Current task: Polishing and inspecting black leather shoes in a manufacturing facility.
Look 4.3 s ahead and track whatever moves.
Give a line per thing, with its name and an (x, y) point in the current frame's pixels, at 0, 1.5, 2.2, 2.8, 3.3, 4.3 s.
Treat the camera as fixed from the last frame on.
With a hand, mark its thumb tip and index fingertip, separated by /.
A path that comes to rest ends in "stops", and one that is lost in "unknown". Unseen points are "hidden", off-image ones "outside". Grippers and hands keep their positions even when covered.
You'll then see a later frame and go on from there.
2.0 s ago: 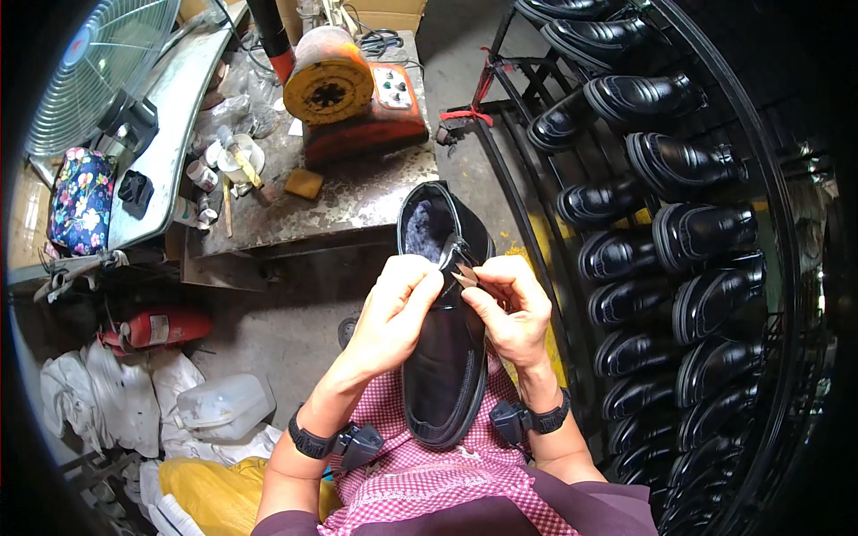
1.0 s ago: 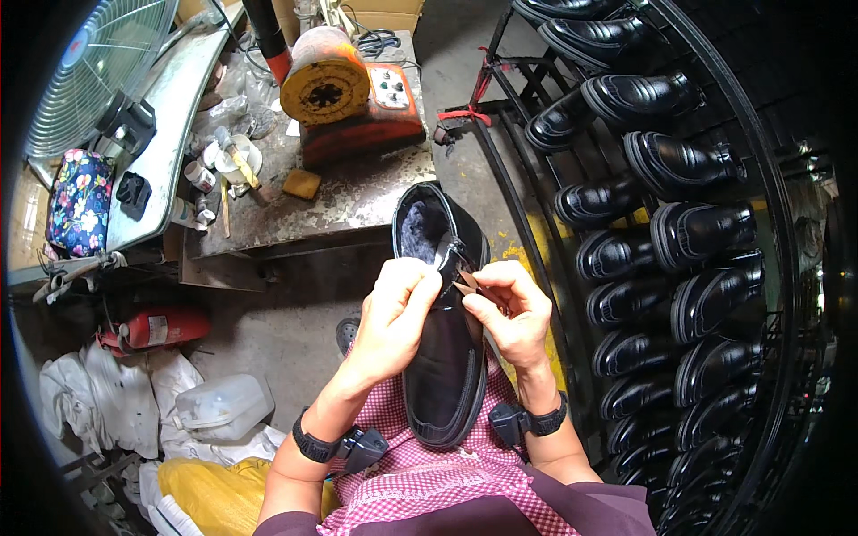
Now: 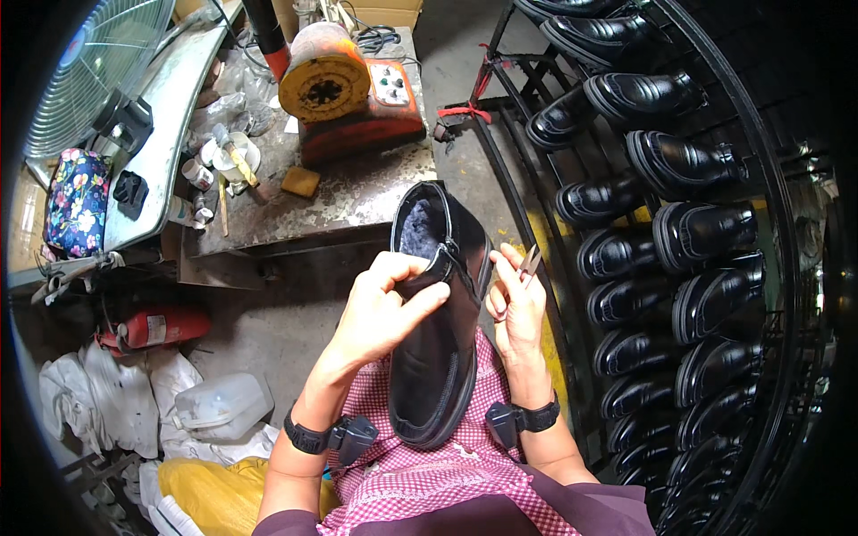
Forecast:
black leather ankle boot: (437, 322) (465, 303) (481, 276) (513, 103) (527, 59) (527, 71)
black leather ankle boot: (560, 119) (560, 119) (560, 119) (560, 119) (560, 119) (546, 170)
small thread snips: (528, 265) (543, 291) (548, 194) (546, 148) (534, 99) (553, 232)
left hand: (437, 289)/(427, 272) (500, 368)/(514, 349) (497, 269)/(489, 231) (491, 332)/(501, 319) (488, 320)/(496, 306) (492, 328)/(498, 320)
right hand: (501, 263)/(504, 247) (537, 299)/(513, 283) (500, 365)/(514, 309) (522, 138)/(539, 140) (520, 87)/(514, 96) (545, 223)/(537, 232)

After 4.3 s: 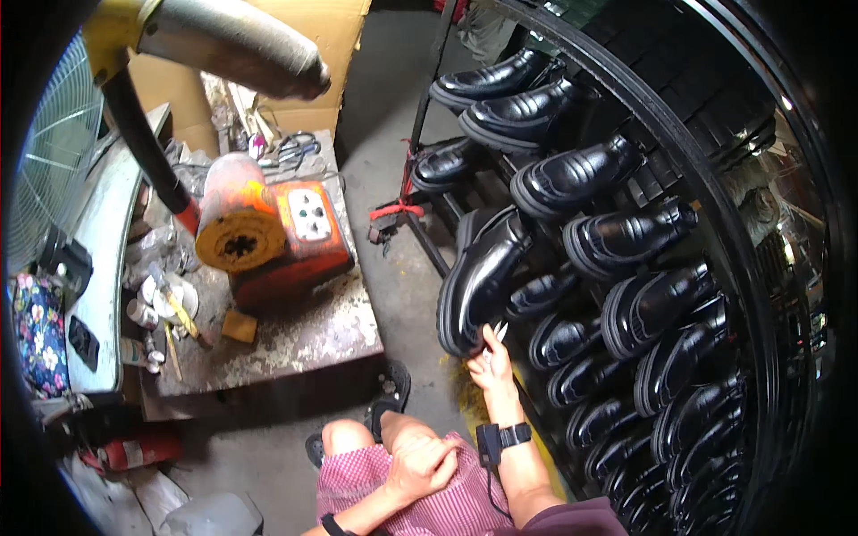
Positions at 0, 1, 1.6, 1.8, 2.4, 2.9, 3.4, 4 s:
black leather ankle boot: (483, 275) (441, 398) (449, 415) (451, 414) (443, 420) (442, 433) (426, 416) (425, 413)
small thread snips: (499, 334) (559, 439) (560, 426) (561, 421) (561, 406) (548, 406) (563, 389) hidden
left hand: (451, 449)/(455, 442) (405, 411)/(369, 375) (435, 428)/(372, 390) (441, 430)/(375, 391) (372, 427)/(397, 393) (393, 439)/(391, 403) (364, 426)/(382, 396) (349, 409)/(382, 385)
right hand: (489, 326)/(483, 337) (514, 443)/(523, 421) (472, 442)/(480, 430) (489, 423)/(496, 423) (522, 414)/(537, 378) (508, 422)/(513, 394) (542, 393)/(519, 385) (511, 441)/(474, 438)

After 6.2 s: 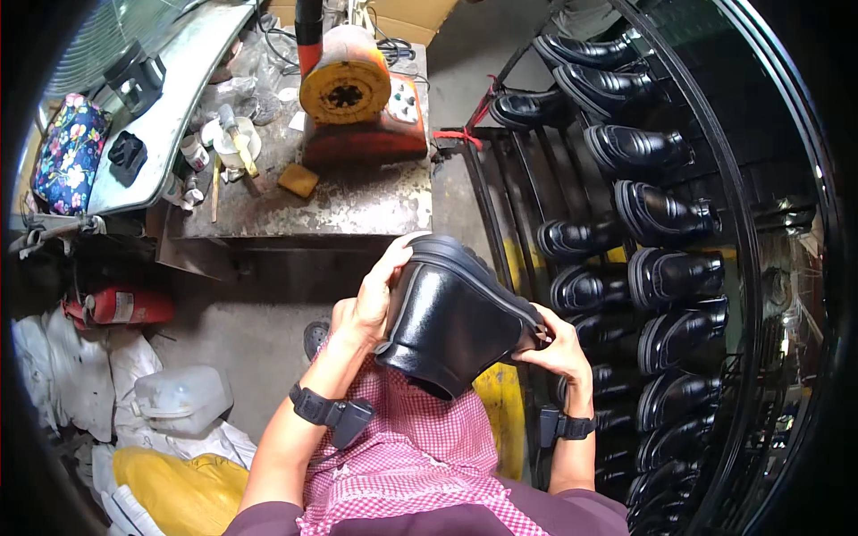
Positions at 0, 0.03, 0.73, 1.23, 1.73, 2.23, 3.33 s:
black leather ankle boot: (456, 319) (461, 322) (552, 216) (557, 145) (560, 153) stops
black leather ankle boot: (579, 239) (579, 239) (579, 239) (579, 239) (575, 234) (581, 256) (499, 304)
left hand: (403, 248)/(431, 236) (407, 249)/(436, 238) (476, 325)/(481, 317) (496, 335)/(502, 324) (499, 333)/(506, 325) (480, 325)/(487, 320) (472, 285)/(430, 254)
right hand: (516, 355)/(524, 306) (518, 356)/(527, 309) (532, 268)/(530, 267) (538, 175)/(532, 189) (561, 243)/(539, 252) (549, 288)/(537, 306) (498, 361)/(508, 335)

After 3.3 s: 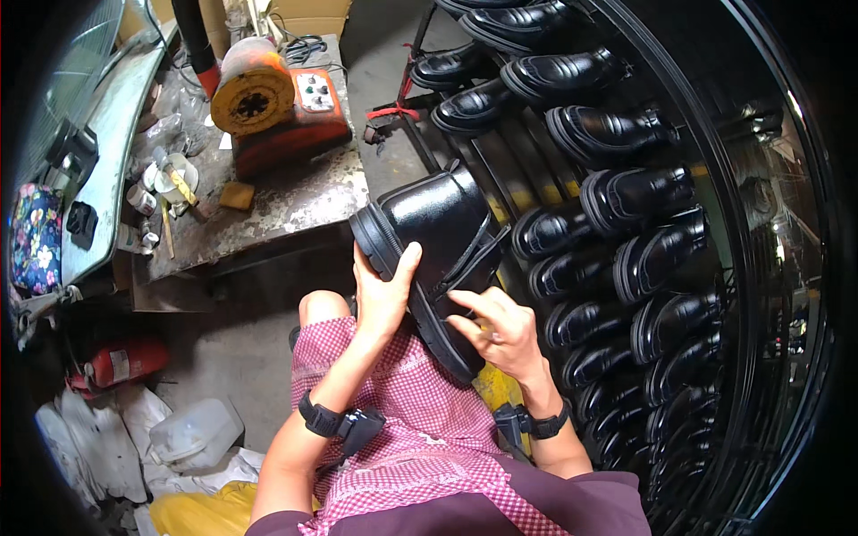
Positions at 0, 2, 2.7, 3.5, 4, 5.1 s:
black leather ankle boot: (436, 261) (395, 293) (414, 103) (375, 51) (369, 52) (385, 280)
small thread snips: hidden (465, 304) (498, 124) (461, 57) (459, 66) (498, 302)
left hand: (414, 250)/(373, 230) (318, 251)/(360, 243) (428, 303)/(427, 290) (408, 303)/(410, 293) (400, 306)/(403, 296) (230, 251)/(234, 248)
right hand: (460, 321)/(461, 291) (464, 312)/(439, 294) (443, 120)/(475, 112) (415, 53)/(421, 62) (414, 62)/(416, 72) (415, 293)/(422, 250)

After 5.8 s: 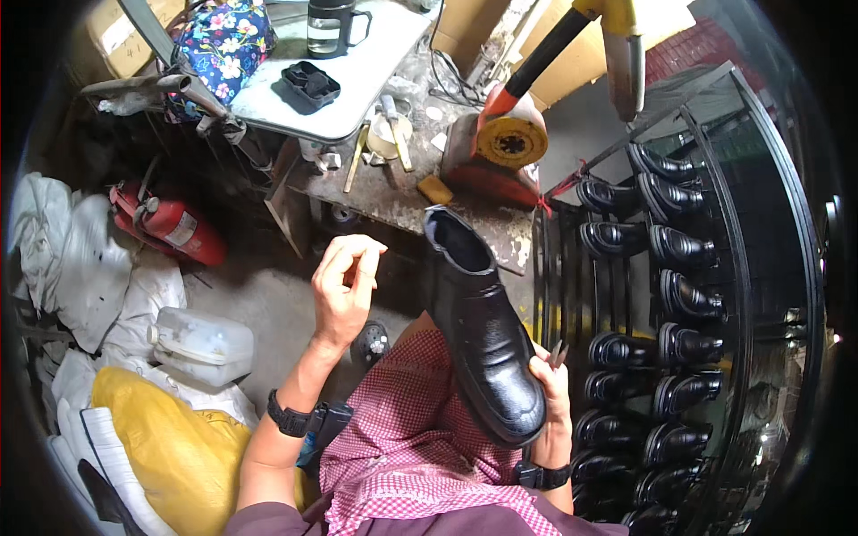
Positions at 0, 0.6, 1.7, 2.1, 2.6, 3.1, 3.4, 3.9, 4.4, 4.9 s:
black leather ankle boot: (480, 328) (423, 333) (399, 365) (394, 371) (397, 375) (398, 379) (387, 400) (409, 339) (421, 320) (419, 333)
small thread snips: (556, 355) (505, 343) (470, 352) (461, 355) (462, 362) (457, 368) (450, 381) hidden hidden hidden
left hand: (374, 251)/(380, 250) (387, 299)/(395, 272) (358, 343)/(364, 328) (349, 351)/(345, 341) (343, 360)/(345, 345) (348, 361)/(348, 349) (334, 306)/(330, 300) (296, 302)/(291, 311) (329, 310)/(329, 291) (361, 319)/(339, 277)
right hand: (529, 363)/(519, 338) (470, 354)/(474, 325) (440, 369)/(434, 343) (433, 378)/(432, 349) (434, 380)/(433, 356) (432, 387)/(433, 359) (425, 400)/(422, 372) (465, 367)/(452, 344) (471, 350)/(465, 330) (476, 358)/(451, 356)

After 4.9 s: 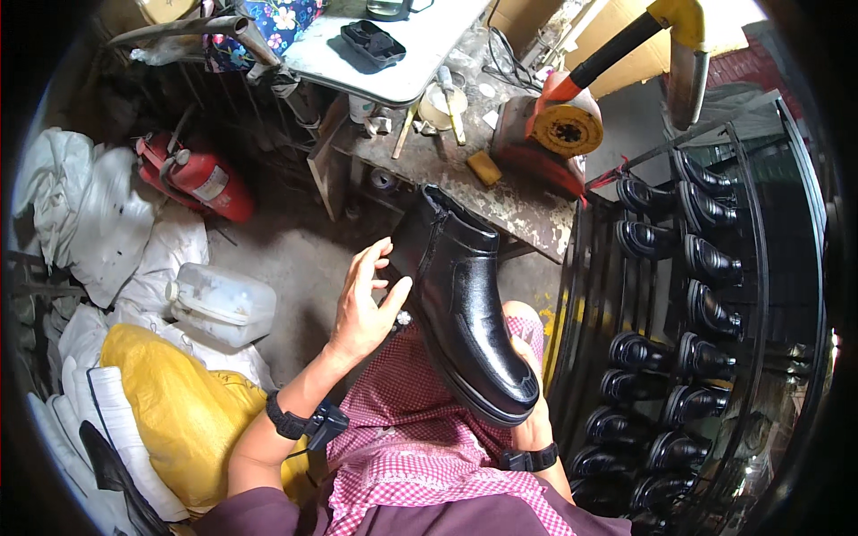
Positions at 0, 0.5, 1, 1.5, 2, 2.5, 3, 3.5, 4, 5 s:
black leather ankle boot: (460, 306) (469, 310) (464, 315) (435, 287) (439, 290) (437, 291) (432, 292) (439, 291) stops
left hand: (406, 285)/(387, 240) (437, 287)/(420, 224) (431, 306)/(404, 316) (413, 293)/(424, 302) (430, 308)/(436, 327) (424, 305)/(435, 319) (411, 295)/(425, 294) (433, 314)/(436, 325) (451, 328)/(459, 329) (405, 286)/(436, 287)
right hand: (515, 337)/(489, 333) (525, 339)/(503, 336) (569, 288)/(541, 288) (462, 308)/(469, 297) (458, 303)/(475, 300) (456, 310)/(477, 308) (448, 313)/(468, 323) (461, 294)/(482, 307) (467, 295)/(490, 309) (462, 306)/(472, 322)

